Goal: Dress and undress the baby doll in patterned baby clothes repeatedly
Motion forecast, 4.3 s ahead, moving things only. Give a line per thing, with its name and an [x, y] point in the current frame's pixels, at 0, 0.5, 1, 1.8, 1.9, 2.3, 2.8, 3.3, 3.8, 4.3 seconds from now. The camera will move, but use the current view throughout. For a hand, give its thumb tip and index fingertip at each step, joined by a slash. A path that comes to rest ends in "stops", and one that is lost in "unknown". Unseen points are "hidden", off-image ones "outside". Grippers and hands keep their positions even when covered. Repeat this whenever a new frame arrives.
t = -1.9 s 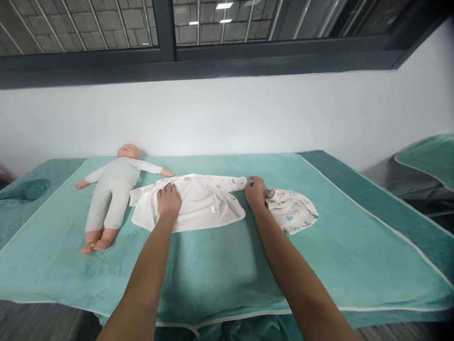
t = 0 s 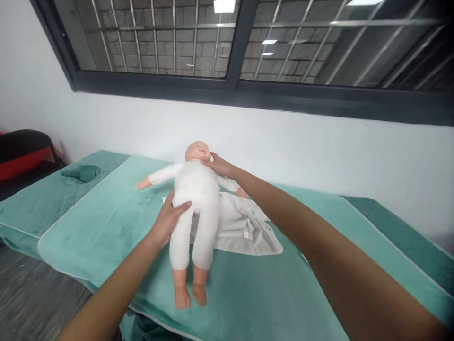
baby doll with white cloth body: [196, 192] [230, 216] [226, 221] [226, 219] [226, 220] [224, 220] [233, 215] stops
white patterned baby shirt: [233, 224] [233, 224] [233, 224] [204, 220] [203, 220] [202, 217] [204, 217] [218, 208] [231, 202] [251, 222]
left hand: [192, 200]/[185, 188] [221, 223]/[216, 215] [211, 214]/[209, 208] [187, 186]/[184, 189] [188, 186]/[186, 190] [209, 201]/[207, 204] [205, 195]/[203, 199] [222, 180]/[218, 186] [248, 216]/[246, 223] [245, 213]/[245, 219]
right hand: [206, 163]/[212, 154] [229, 187]/[235, 176] [194, 201]/[197, 198] [205, 195]/[207, 195] [205, 196]/[208, 197] [209, 194]/[207, 193] [250, 204]/[250, 201] [243, 210]/[241, 196] [245, 210]/[241, 200] [273, 208]/[274, 203]

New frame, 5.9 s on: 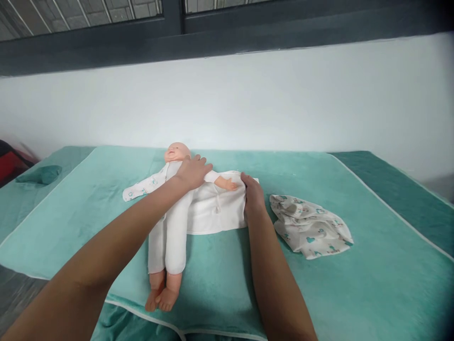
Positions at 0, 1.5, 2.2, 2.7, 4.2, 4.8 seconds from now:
baby doll with white cloth body: [174, 199] [177, 210] stops
white patterned baby shirt: [206, 203] [175, 196] [184, 194] stops
white patterned baby pants: [310, 226] [310, 226] [310, 226] [310, 226] [310, 226] [297, 228]
left hand: [201, 175]/[206, 171] [130, 192]/[131, 181] [122, 192]/[126, 188] [120, 194]/[125, 189] [119, 203]/[122, 195] [113, 200]/[114, 192]
right hand: [239, 173]/[237, 180] [183, 210]/[180, 189] [210, 228]/[204, 222] [210, 254]/[202, 246] [222, 261]/[224, 242] [290, 217]/[289, 215]

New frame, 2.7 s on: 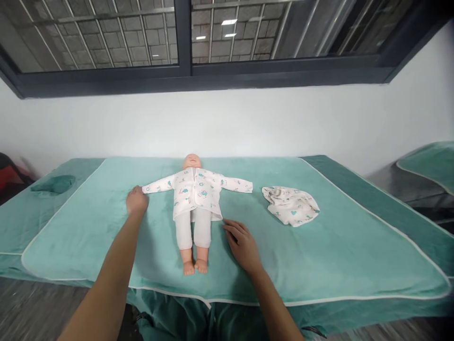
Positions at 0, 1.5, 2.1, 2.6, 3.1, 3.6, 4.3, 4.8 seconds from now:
white patterned baby pants: [291, 205] [291, 205] [287, 208] [189, 203] [168, 234] [169, 246] [179, 257] [193, 287]
left hand: [141, 195]/[144, 191] [139, 203]/[140, 196] [137, 198]/[135, 193] [181, 179]/[180, 185] [188, 204]/[181, 171] [181, 195]/[182, 195] [180, 221]/[190, 214] [196, 265]/[200, 255]
right hand: [228, 231]/[219, 227] [236, 238]/[235, 225] [281, 198]/[280, 198] [187, 166]/[205, 167] [188, 179]/[198, 185] [186, 236]/[185, 226] [189, 234]/[185, 230] [207, 259]/[203, 256]

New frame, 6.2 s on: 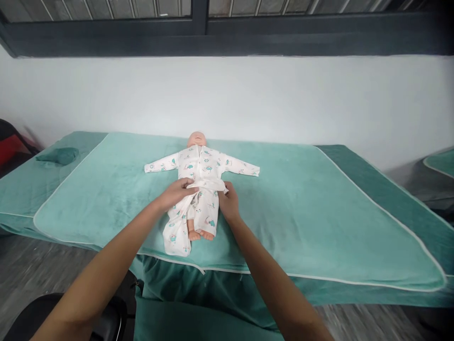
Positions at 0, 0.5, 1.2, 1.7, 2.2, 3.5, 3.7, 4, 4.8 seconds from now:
white patterned baby pants: [195, 213] [191, 214] [188, 213] [190, 216] [193, 222] [198, 242] [196, 241] [196, 240] [188, 216]
left hand: [199, 189]/[196, 189] [199, 180]/[194, 190] [192, 185]/[194, 186] [190, 189]/[192, 187] [187, 204]/[187, 200] [191, 251]/[185, 245] [185, 247]/[183, 246] [181, 243]/[178, 240] [168, 193]/[171, 189]
right hand: [218, 187]/[218, 187] [195, 188]/[200, 188] [191, 191]/[189, 191] [188, 193]/[186, 191] [188, 201]/[187, 201] [192, 218]/[193, 214] [192, 216]/[193, 213] [190, 214]/[190, 213] [187, 194]/[189, 196]

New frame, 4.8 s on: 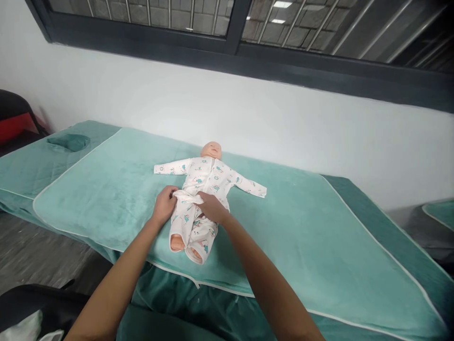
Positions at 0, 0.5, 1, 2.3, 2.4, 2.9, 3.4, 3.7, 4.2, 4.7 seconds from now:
white patterned baby shirt: [208, 178] [208, 178] [208, 178] [209, 180] [213, 168] stops
white patterned baby pants: [192, 224] [195, 224] [193, 224] [194, 223] [194, 223] [195, 222] [198, 219] [200, 209] [202, 214] [201, 211]
left hand: [175, 197]/[179, 193] [180, 228]/[177, 239] [170, 215]/[171, 217] unknown
right hand: [195, 201]/[196, 203] [200, 201]/[196, 201] [198, 205]/[197, 199] [251, 211]/[252, 215] [231, 212]/[231, 213] [215, 209]/[218, 211] [224, 199]/[224, 195] [225, 175]/[224, 179] [224, 177]/[228, 187] [224, 189]/[225, 191]

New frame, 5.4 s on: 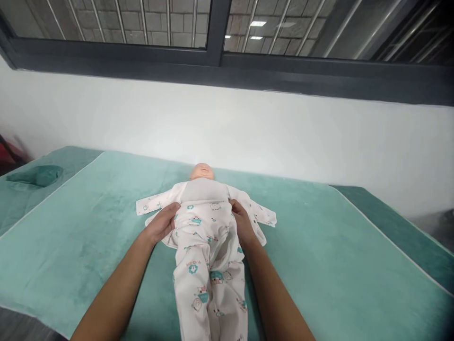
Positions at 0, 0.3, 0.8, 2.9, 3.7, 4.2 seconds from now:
white patterned baby pants: [209, 263] [202, 265] [202, 277] [201, 263] [200, 258] [202, 259]
left hand: [182, 207]/[180, 212] [181, 207]/[178, 211] [193, 219]/[187, 215] [184, 218]/[188, 219] [190, 219]/[191, 212] [190, 212]/[191, 203]
right hand: [224, 209]/[229, 211] [225, 211]/[225, 211] [218, 219]/[219, 214] [223, 212]/[217, 218] [220, 213]/[212, 215] [219, 212]/[216, 211]

